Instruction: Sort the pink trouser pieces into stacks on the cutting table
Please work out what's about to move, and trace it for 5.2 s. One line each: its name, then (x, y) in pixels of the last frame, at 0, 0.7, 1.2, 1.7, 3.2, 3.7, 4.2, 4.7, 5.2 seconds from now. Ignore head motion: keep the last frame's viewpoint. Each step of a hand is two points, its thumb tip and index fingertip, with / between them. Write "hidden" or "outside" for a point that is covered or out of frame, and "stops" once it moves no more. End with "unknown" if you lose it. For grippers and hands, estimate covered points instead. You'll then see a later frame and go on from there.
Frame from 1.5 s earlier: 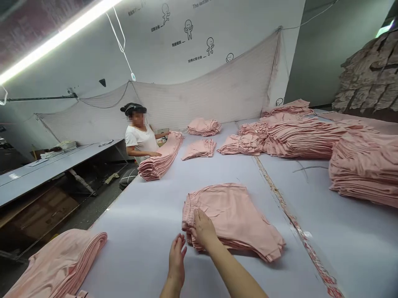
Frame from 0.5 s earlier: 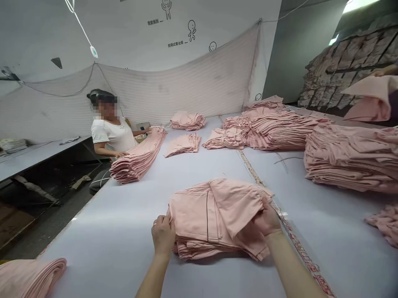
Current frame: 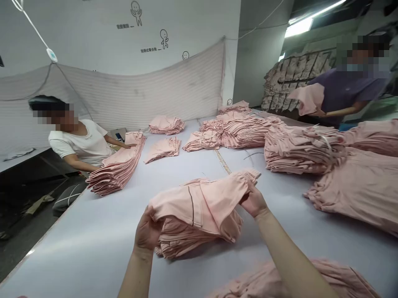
pink trousers with dark piping: (205, 203) outside outside outside outside outside outside stops
right hand: (246, 179)/(237, 175) outside outside outside outside outside (167, 250)/(167, 233) (185, 202)/(184, 204) (199, 192)/(197, 191)

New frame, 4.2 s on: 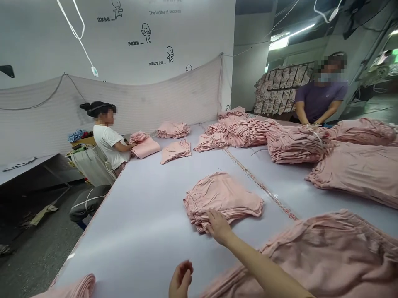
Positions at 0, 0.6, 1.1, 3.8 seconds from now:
pink trousers with dark piping: (223, 195) (222, 196) (221, 196) outside
left hand: (192, 261)/(190, 257) (200, 214)/(195, 214) unknown
right hand: (210, 225)/(206, 213) (214, 189)/(212, 192) (226, 179)/(223, 180) (369, 264)/(341, 244)

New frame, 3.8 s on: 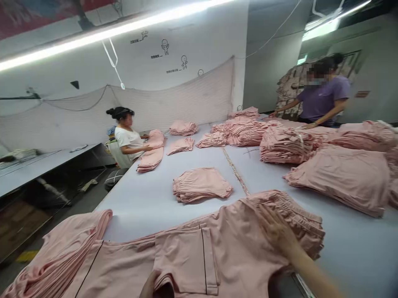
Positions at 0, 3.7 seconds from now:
pink trousers with dark piping: (236, 244) (253, 208)
pink trousers with dark piping: (202, 182) (196, 171)
left hand: (164, 269)/(164, 275) (179, 186)/(178, 187)
right hand: (269, 226)/(258, 214) (230, 164)/(228, 164)

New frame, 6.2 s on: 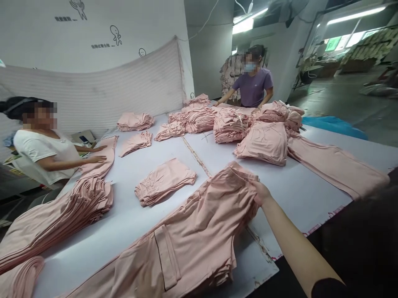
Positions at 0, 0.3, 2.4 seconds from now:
pink trousers with dark piping: (199, 234) (202, 229) (207, 216)
left hand: (150, 271)/(142, 269) (178, 265)/(167, 254) (123, 254)/(127, 245)
right hand: (246, 179)/(243, 175) (253, 181)/(254, 176) (157, 207)/(154, 199)

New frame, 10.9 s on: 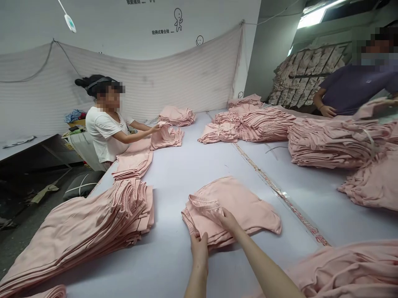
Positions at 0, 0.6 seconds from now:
pink trousers with dark piping: (231, 207) (239, 245)
left hand: (206, 229)/(202, 229) (166, 242)/(165, 225)
right hand: (214, 211)/(214, 211) (289, 179)/(277, 175)

